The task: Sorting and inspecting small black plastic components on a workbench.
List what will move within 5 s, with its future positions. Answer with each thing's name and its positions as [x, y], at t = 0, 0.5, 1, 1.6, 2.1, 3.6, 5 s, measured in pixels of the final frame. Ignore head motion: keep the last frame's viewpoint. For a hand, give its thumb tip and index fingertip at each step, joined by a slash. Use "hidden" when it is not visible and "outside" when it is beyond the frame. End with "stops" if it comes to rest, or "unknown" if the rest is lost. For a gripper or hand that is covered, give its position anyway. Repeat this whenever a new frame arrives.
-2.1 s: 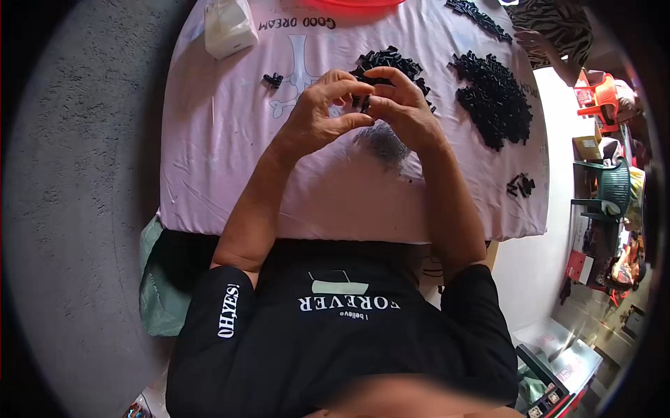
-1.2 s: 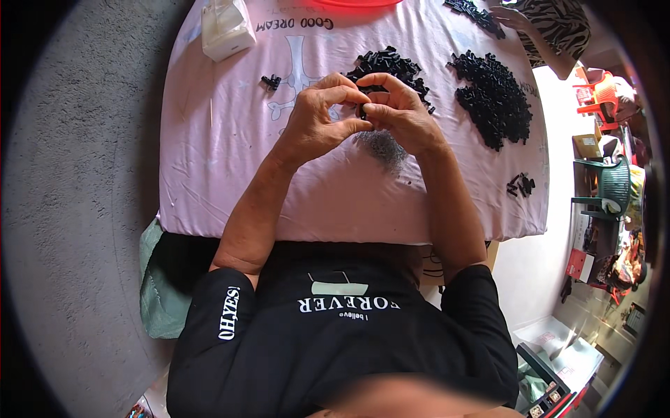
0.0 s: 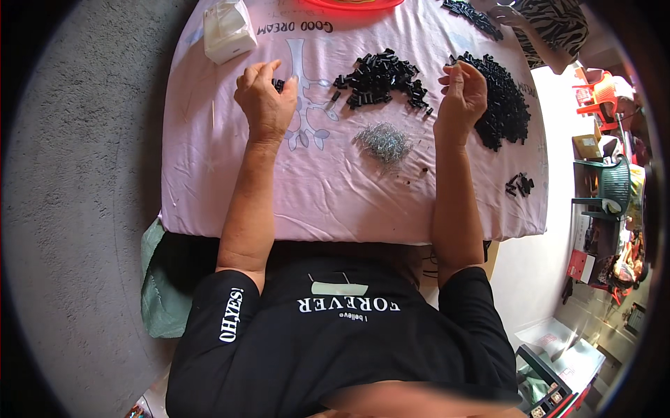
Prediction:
small black plastic component: hidden hidden [390, 95] [358, 94] [408, 64] [397, 70] [377, 84]
left hand: [288, 79]/[280, 63] [351, 109]/[357, 98] [348, 107]/[350, 100] [353, 95]/[354, 90] [343, 100]/[352, 85] [356, 100]/[360, 90] [357, 92]/[354, 85]
right hand: [456, 67]/[457, 63] [396, 79]/[396, 77] [392, 82]/[391, 82] [361, 103]/[359, 86] [411, 69]/[406, 60] [398, 74]/[394, 69] [383, 85]/[379, 79]

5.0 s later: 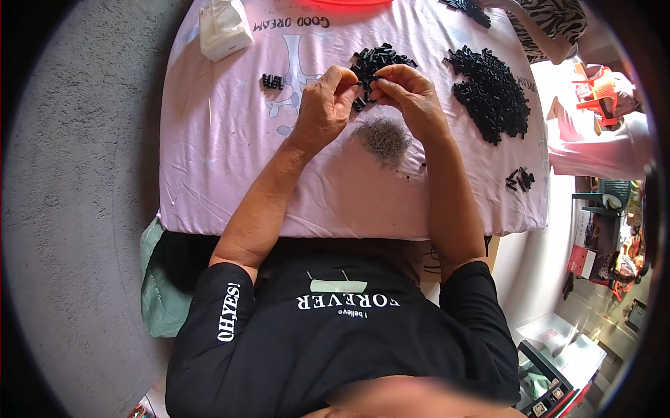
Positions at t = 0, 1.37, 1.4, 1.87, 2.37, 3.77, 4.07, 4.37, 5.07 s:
small black plastic component: [375, 79] [381, 80] [381, 80] [381, 79] hidden [366, 99] [363, 100] stops
left hand: [355, 87]/[353, 80] [349, 130]/[351, 126] [350, 131]/[352, 127] [348, 128]/[352, 125] [356, 119]/[357, 117] [353, 103]/[357, 96] [352, 100]/[355, 94] stops

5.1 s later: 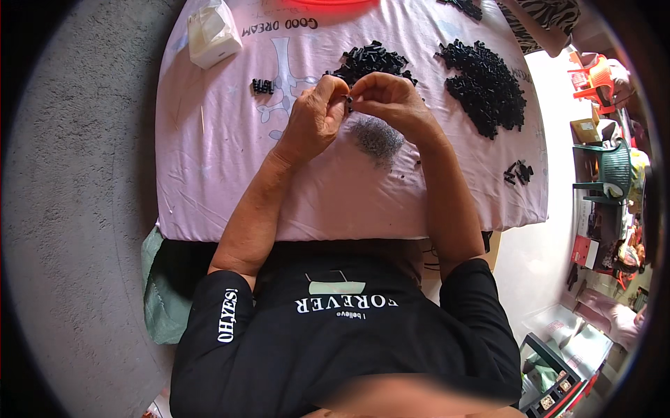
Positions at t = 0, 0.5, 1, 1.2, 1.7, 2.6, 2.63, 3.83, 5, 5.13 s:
small black plastic component: hidden hidden hidden hidden hidden hidden hidden [330, 119] [342, 99] [343, 99]
left hand: [340, 98]/[342, 91] [343, 99]/[346, 92] [351, 112]/[351, 98] [354, 117]/[353, 101] [346, 106]/[349, 98] [339, 94]/[338, 90] [339, 94]/[338, 90] [327, 119]/[324, 111] [339, 105]/[337, 97] [340, 104]/[338, 96]

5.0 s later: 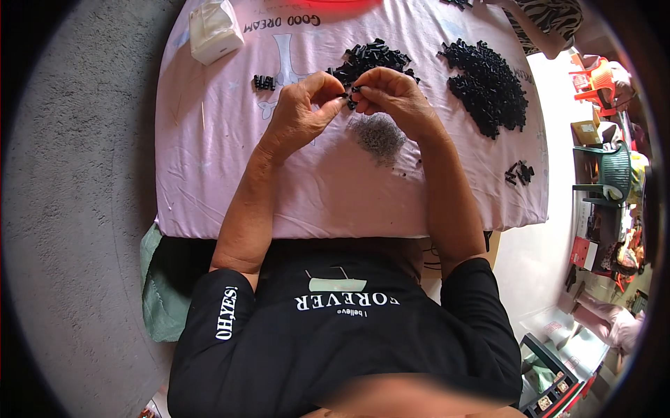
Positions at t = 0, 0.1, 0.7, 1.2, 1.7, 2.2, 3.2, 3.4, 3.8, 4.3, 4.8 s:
small black plastic component: [356, 90] [355, 90] [353, 93] [353, 94] [352, 92] [352, 100] [352, 102] [353, 101] [309, 69] [278, 84] [279, 88]
small black plastic component: [344, 96] [345, 96] [348, 95] [350, 96] [350, 93] [351, 101] [351, 104] [352, 102] [308, 71] [278, 85] [279, 89]
left hand: [341, 102]/[339, 94] [342, 101]/[340, 93] [347, 103]/[344, 98] [347, 107]/[344, 101] [347, 102]/[344, 97] [355, 110]/[349, 91] [359, 115]/[357, 95] [361, 114]/[358, 95] [312, 73]/[305, 72] [286, 78]/[285, 75] [349, 111]/[352, 101]

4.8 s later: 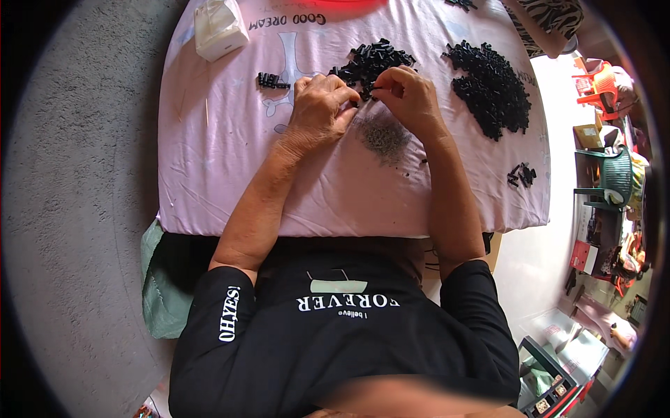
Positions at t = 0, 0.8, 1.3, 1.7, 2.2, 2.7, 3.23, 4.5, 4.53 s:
small black plastic component: [370, 91] [358, 93] [356, 89] [379, 72] [377, 78] [369, 87] [358, 94] [388, 65] [387, 65]
left hand: [353, 110]/[356, 100] [353, 95]/[352, 89] [352, 97]/[351, 92] [354, 121]/[358, 117] [352, 116]/[350, 111] [346, 96]/[346, 90] [355, 99]/[351, 94] [337, 92]/[341, 79] [339, 92]/[343, 79]
right hand: [376, 94]/[379, 85] [365, 94]/[360, 90] [362, 92]/[355, 91] [386, 71]/[374, 71] [382, 74]/[376, 75] [372, 79]/[366, 84] [363, 86]/[358, 95] [395, 65]/[388, 62] [394, 66]/[387, 62]

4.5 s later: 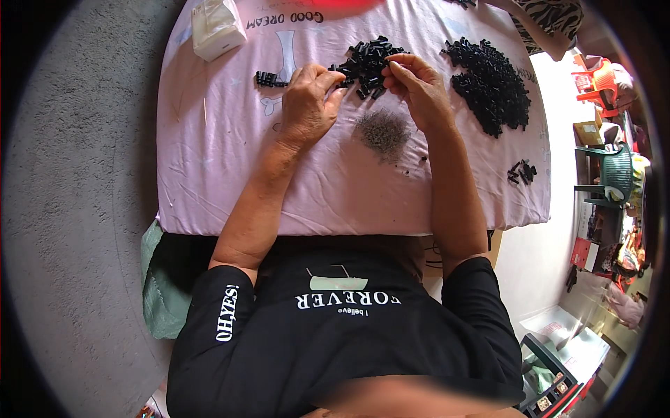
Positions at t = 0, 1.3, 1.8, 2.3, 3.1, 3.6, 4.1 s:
small black plastic component: [386, 63] [373, 73] [364, 80] [362, 82] stops
small black plastic component: [344, 84] [339, 82] [347, 82] [353, 84] [355, 88] [355, 86] [358, 91]
left hand: [338, 90]/[341, 77] [336, 85]/[336, 78] [344, 86]/[345, 82] [349, 90]/[348, 84] [353, 93]/[349, 92] stops
right hand: [393, 63]/[386, 60] [380, 73]/[372, 70] [371, 82]/[363, 75] [370, 81]/[360, 78] stops

